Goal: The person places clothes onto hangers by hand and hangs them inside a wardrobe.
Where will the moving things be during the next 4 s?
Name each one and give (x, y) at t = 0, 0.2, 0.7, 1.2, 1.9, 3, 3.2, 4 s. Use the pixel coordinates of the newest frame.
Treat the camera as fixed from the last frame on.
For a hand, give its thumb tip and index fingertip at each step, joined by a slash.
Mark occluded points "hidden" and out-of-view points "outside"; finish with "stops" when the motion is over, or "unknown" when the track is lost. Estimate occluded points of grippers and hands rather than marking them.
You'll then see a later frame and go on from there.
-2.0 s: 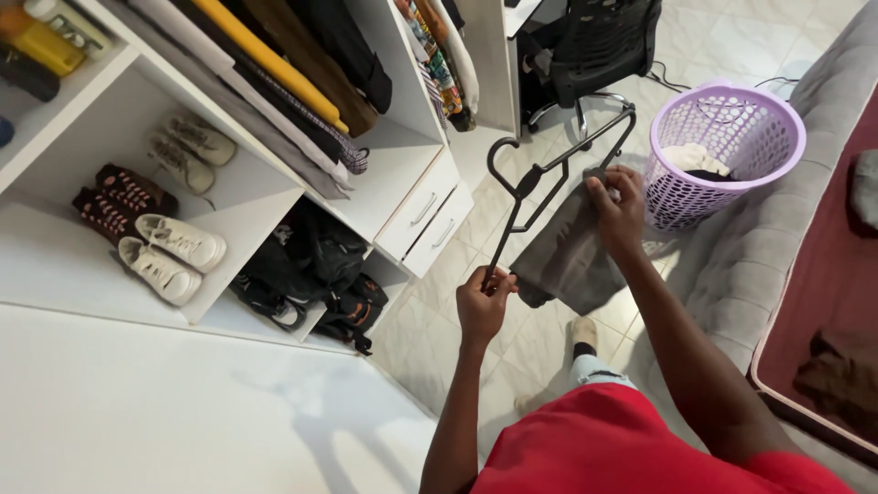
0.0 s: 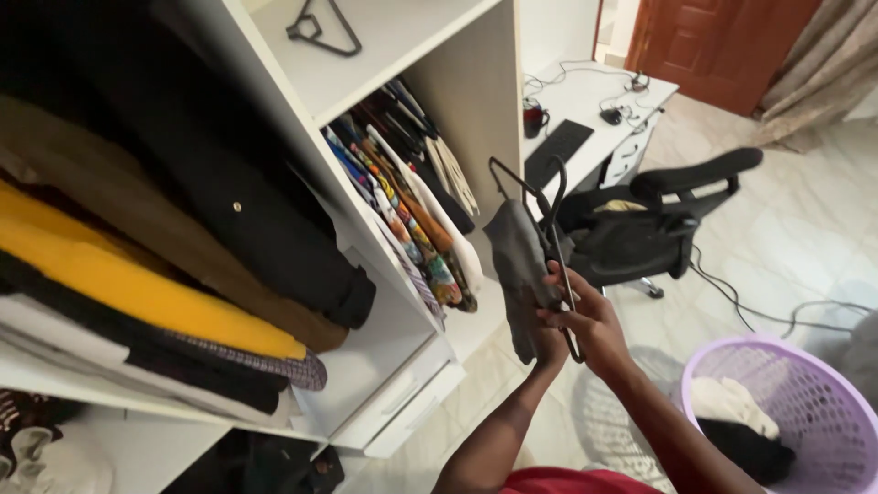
black plastic hanger: (547, 244) (526, 187) (472, 109) (456, 101) hidden hidden hidden hidden
dark gray folded garment: (519, 272) (515, 227) (484, 161) (452, 142) (441, 144) (437, 150) (432, 134) (455, 144)
left hand: (560, 305)/(555, 294) (547, 267)/(532, 249) (504, 158)/(488, 145) (473, 128)/(460, 120) (459, 140)/(455, 141) (439, 136)/(430, 127) (456, 140)/(450, 136) (493, 240)/(495, 241)
right hand: (555, 315)/(549, 273) (539, 248)/(532, 216) (495, 140)/(485, 129) (464, 115)/(458, 106) (445, 92)/(440, 87) (438, 101)/(437, 108) (446, 99)/(442, 93) (515, 235)/(504, 234)

